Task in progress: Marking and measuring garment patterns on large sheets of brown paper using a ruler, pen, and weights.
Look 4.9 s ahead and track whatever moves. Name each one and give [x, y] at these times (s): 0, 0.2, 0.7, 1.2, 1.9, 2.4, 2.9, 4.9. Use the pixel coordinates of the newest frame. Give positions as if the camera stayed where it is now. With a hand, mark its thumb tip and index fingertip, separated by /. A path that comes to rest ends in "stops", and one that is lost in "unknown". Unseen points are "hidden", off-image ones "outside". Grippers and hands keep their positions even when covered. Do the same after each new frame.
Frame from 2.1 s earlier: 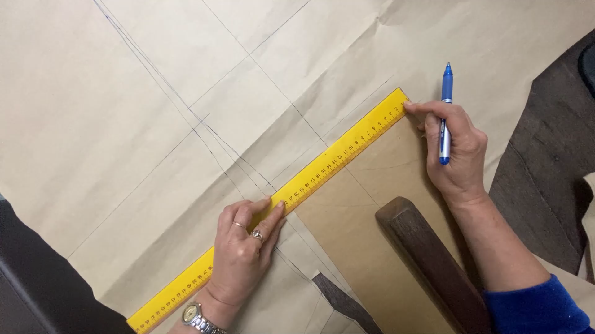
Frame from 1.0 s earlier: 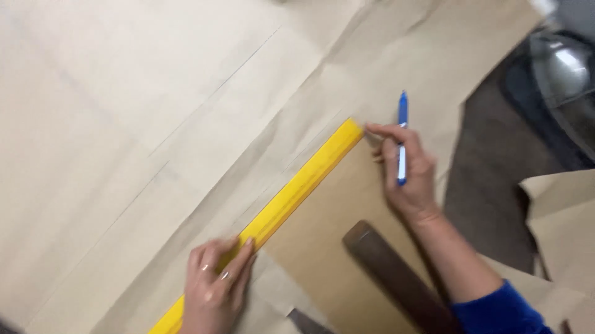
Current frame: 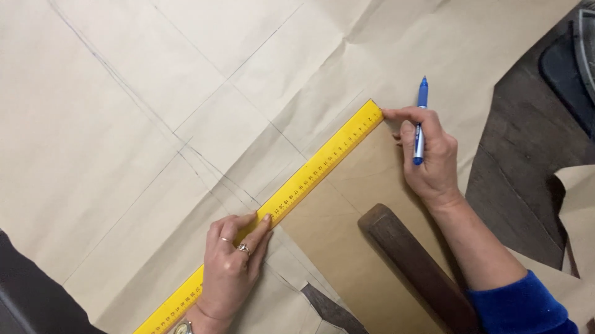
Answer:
yellow ruler: [253, 227] [249, 230] [248, 231] [266, 214] [288, 197] [287, 195] [288, 193] [240, 168]
blue and silver pen: [421, 121] [419, 123] [418, 122] [434, 117] [444, 117] [444, 124] [449, 122] hidden
left hand: [267, 232]/[268, 217] [264, 235]/[264, 218] [264, 235]/[264, 220] [334, 170]/[327, 146] [351, 153]/[339, 135] [352, 153]/[346, 122] [353, 151]/[345, 121] [283, 54]/[269, 36]
right hand: [404, 123]/[393, 113] [403, 124]/[393, 116] [401, 124]/[392, 118] [417, 119]/[412, 104] [440, 115]/[422, 97] [426, 114]/[422, 110] [432, 115]/[426, 110] unknown

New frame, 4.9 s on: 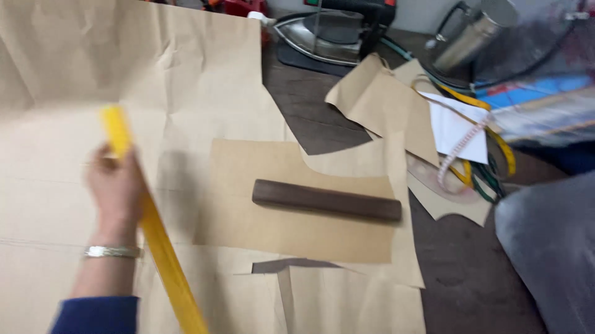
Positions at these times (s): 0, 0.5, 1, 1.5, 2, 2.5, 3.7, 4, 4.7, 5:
yellow ruler: [156, 232] [143, 159] [181, 149] [188, 142] [191, 143] [195, 142] stops
blue and silver pen: hidden hidden outside [335, 161] [328, 142] [330, 141] stops
left hand: [130, 148]/[115, 145] [59, 171]/[49, 163] [103, 158]/[97, 141] [161, 161]/[153, 142] [234, 168]/[238, 150] [241, 169]/[247, 153] stops

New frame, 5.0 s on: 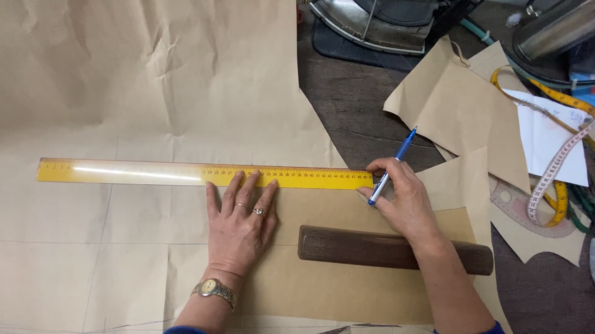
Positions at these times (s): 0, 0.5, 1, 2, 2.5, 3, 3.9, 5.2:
yellow ruler: [207, 174] [205, 174] [206, 174] [198, 175] [198, 176] [199, 175] [199, 174] [206, 189]
blue and silver pen: [392, 167] [404, 163] [293, 153] [371, 196] [369, 196] [346, 159] [288, 151] outside
left hand: [269, 208]/[276, 182] [268, 208]/[276, 182] [268, 209]/[275, 181] [267, 209]/[275, 181] [300, 204]/[304, 180] [303, 201]/[310, 180] [301, 200]/[288, 182] [245, 257]/[251, 222]
right hand: [362, 192]/[369, 172] [394, 156]/[373, 147] [277, 155]/[270, 151] [366, 199]/[348, 192] [363, 198]/[349, 193] [330, 155]/[317, 147] [274, 153]/[272, 153] outside

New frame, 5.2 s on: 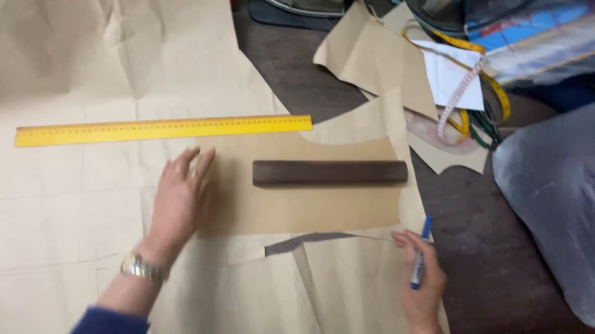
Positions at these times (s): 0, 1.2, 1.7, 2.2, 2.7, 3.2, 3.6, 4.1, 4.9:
blue and silver pen: [421, 252] [388, 280] [386, 275] [385, 274] [385, 274] [386, 274] [386, 273] [387, 276] [250, 286]
left hand: [211, 185]/[212, 152] [311, 312]/[304, 269] [310, 315]/[303, 269] [309, 313]/[301, 266] [309, 309]/[298, 268] [309, 310]/[299, 265] [304, 308]/[292, 266] [196, 287]/[161, 255] [197, 286]/[165, 253]
right hand: [409, 247]/[405, 234] [368, 283]/[374, 263] [365, 282]/[370, 265] [365, 280]/[369, 266] [365, 280]/[369, 265] [366, 280]/[370, 266] [367, 281]/[370, 267] [366, 281]/[370, 269] [233, 303]/[232, 280]

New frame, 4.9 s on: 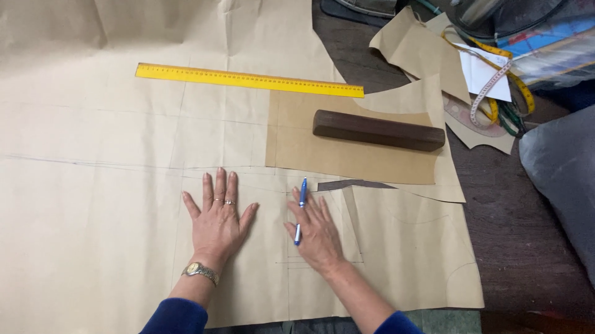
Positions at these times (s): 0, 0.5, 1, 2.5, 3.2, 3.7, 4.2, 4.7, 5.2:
left hand: [256, 205]/[233, 175] [256, 204]/[231, 175] [256, 205]/[224, 176] [244, 197]/[220, 175] stops

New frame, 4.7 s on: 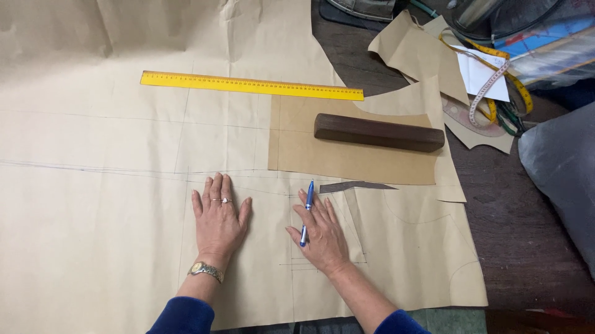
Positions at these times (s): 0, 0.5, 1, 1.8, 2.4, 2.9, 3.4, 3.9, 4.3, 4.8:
blue and silver pen: [307, 213] [307, 213] [307, 212] [308, 213] [307, 214] [306, 215] [278, 211] [277, 213] stops
left hand: [250, 200]/[226, 177] [249, 201]/[226, 177] [248, 200]/[224, 176] [248, 201]/[225, 177] [248, 201]/[225, 177] [247, 203]/[225, 179] [245, 222]/[221, 196] [242, 223]/[222, 197] [239, 224]/[221, 198] [237, 225]/[220, 202]
right hand: [287, 229]/[294, 209] [288, 228]/[294, 208] [287, 227]/[295, 208] [288, 227]/[296, 208] [288, 227]/[295, 209] [286, 233]/[292, 211] [264, 233]/[262, 207] [264, 232]/[261, 211] [263, 234]/[259, 212] [261, 237]/[256, 212]

